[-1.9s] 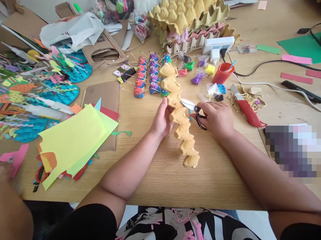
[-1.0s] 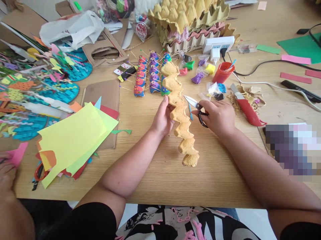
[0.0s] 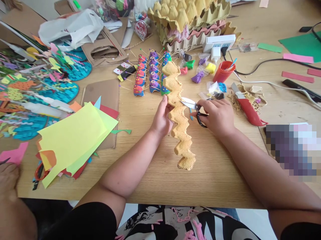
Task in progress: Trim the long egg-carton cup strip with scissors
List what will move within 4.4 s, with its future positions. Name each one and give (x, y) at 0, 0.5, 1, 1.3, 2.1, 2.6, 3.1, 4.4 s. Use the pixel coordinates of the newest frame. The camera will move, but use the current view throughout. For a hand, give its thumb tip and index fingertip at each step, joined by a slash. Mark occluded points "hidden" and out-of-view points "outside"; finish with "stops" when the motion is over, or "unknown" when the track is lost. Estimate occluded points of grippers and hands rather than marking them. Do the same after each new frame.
right hand: (191, 112)/(197, 105) (191, 110)/(198, 105) (192, 110)/(199, 106) (193, 108)/(199, 105) (190, 113)/(195, 108) (190, 112)/(197, 105) (192, 110)/(197, 106) (186, 118)/(191, 111)

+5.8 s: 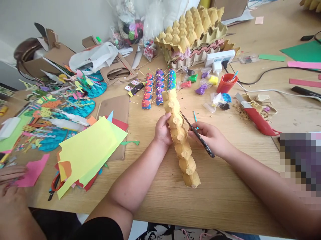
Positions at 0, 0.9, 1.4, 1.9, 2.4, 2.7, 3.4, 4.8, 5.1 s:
long yellow egg-carton strip: (179, 136) (178, 137) (178, 136) (178, 136) (180, 136) (179, 136) (178, 136) (170, 139) (170, 139)
left hand: (170, 111)/(175, 115) (170, 113)/(175, 115) (170, 113)/(175, 113) (171, 112)/(173, 112) (175, 111)/(173, 111) (173, 111)/(172, 111) (170, 111)/(174, 114) (164, 110)/(167, 117) (164, 112)/(169, 115)

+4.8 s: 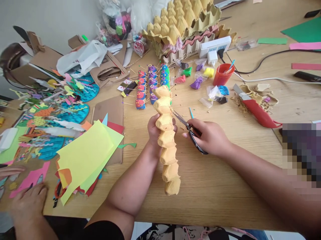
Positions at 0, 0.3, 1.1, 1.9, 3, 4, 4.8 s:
long yellow egg-carton strip: (167, 139) (166, 139) (166, 139) (155, 136) (154, 133) stops
left hand: (158, 109)/(161, 117) (158, 111)/(163, 115) (159, 109)/(161, 118) (164, 111)/(161, 117) (168, 114)/(170, 110) (163, 119)/(171, 110) (164, 115)/(167, 110)
right hand: (182, 134)/(187, 130) (183, 134)/(186, 128) (184, 131)/(189, 129) (190, 127)/(190, 120) stops

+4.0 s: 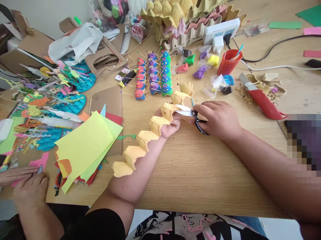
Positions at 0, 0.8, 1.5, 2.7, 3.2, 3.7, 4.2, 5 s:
long yellow egg-carton strip: (157, 125) (155, 124) (155, 123) (155, 123) (157, 125) (158, 126) (158, 126) (165, 128)
left hand: (163, 110)/(173, 100) (165, 106)/(168, 100) (168, 104)/(170, 99) (171, 104)/(170, 104) (169, 103)/(167, 108) (171, 104)/(169, 109) (172, 105)/(169, 110) (171, 102)/(170, 107)

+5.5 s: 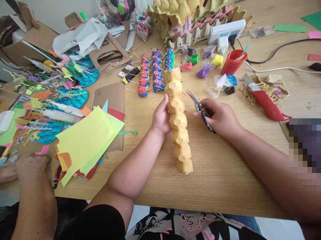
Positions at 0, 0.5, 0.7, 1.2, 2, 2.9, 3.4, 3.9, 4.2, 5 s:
black-handled scissors: (201, 109) (199, 111) (197, 113) (197, 110) (195, 111) (196, 111) (196, 111) (195, 113) (198, 111) (202, 116)
left hand: (167, 93)/(175, 94) (168, 97)/(174, 96) (168, 98)/(172, 98) (168, 99)/(172, 97) (167, 101)/(171, 100) (166, 101)/(172, 100) (166, 101)/(171, 100) (166, 101)/(172, 100) (165, 98)/(169, 100) (167, 100)/(170, 100)
right hand: (194, 113)/(197, 109) (191, 121)/(193, 110) (196, 118)/(194, 111) (199, 116)/(199, 109) (198, 117)/(198, 110) (197, 117)/(198, 110) (197, 118)/(198, 111) (197, 119)/(198, 112) (195, 116)/(195, 112) (192, 119)/(193, 120)

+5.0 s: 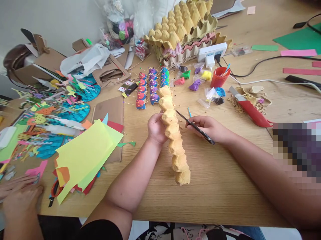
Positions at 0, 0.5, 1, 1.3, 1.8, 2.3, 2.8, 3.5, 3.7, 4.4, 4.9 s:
long yellow egg-carton strip: (174, 133) (173, 133) (172, 133) (172, 133) (172, 134) (175, 132) (179, 135) stops
black-handled scissors: (194, 126) (194, 127) (194, 126) (195, 126) (195, 121) (198, 116) (197, 116) (196, 116) (195, 119) stops
left hand: (163, 112)/(165, 112) (163, 112)/(165, 111) (162, 112)/(164, 112) (162, 112)/(164, 112) (162, 112)/(165, 112) (163, 111)/(167, 108) (169, 113)/(172, 107) (174, 112)/(176, 107) stops
right hand: (185, 129)/(187, 129) (185, 131)/(188, 130) (186, 132)/(188, 130) (187, 132)/(188, 130) (188, 123)/(192, 127) (189, 121)/(191, 118) (187, 125)/(190, 114) (185, 126)/(190, 114) (184, 129)/(188, 115) (184, 127)/(188, 115) (184, 125)/(188, 116)

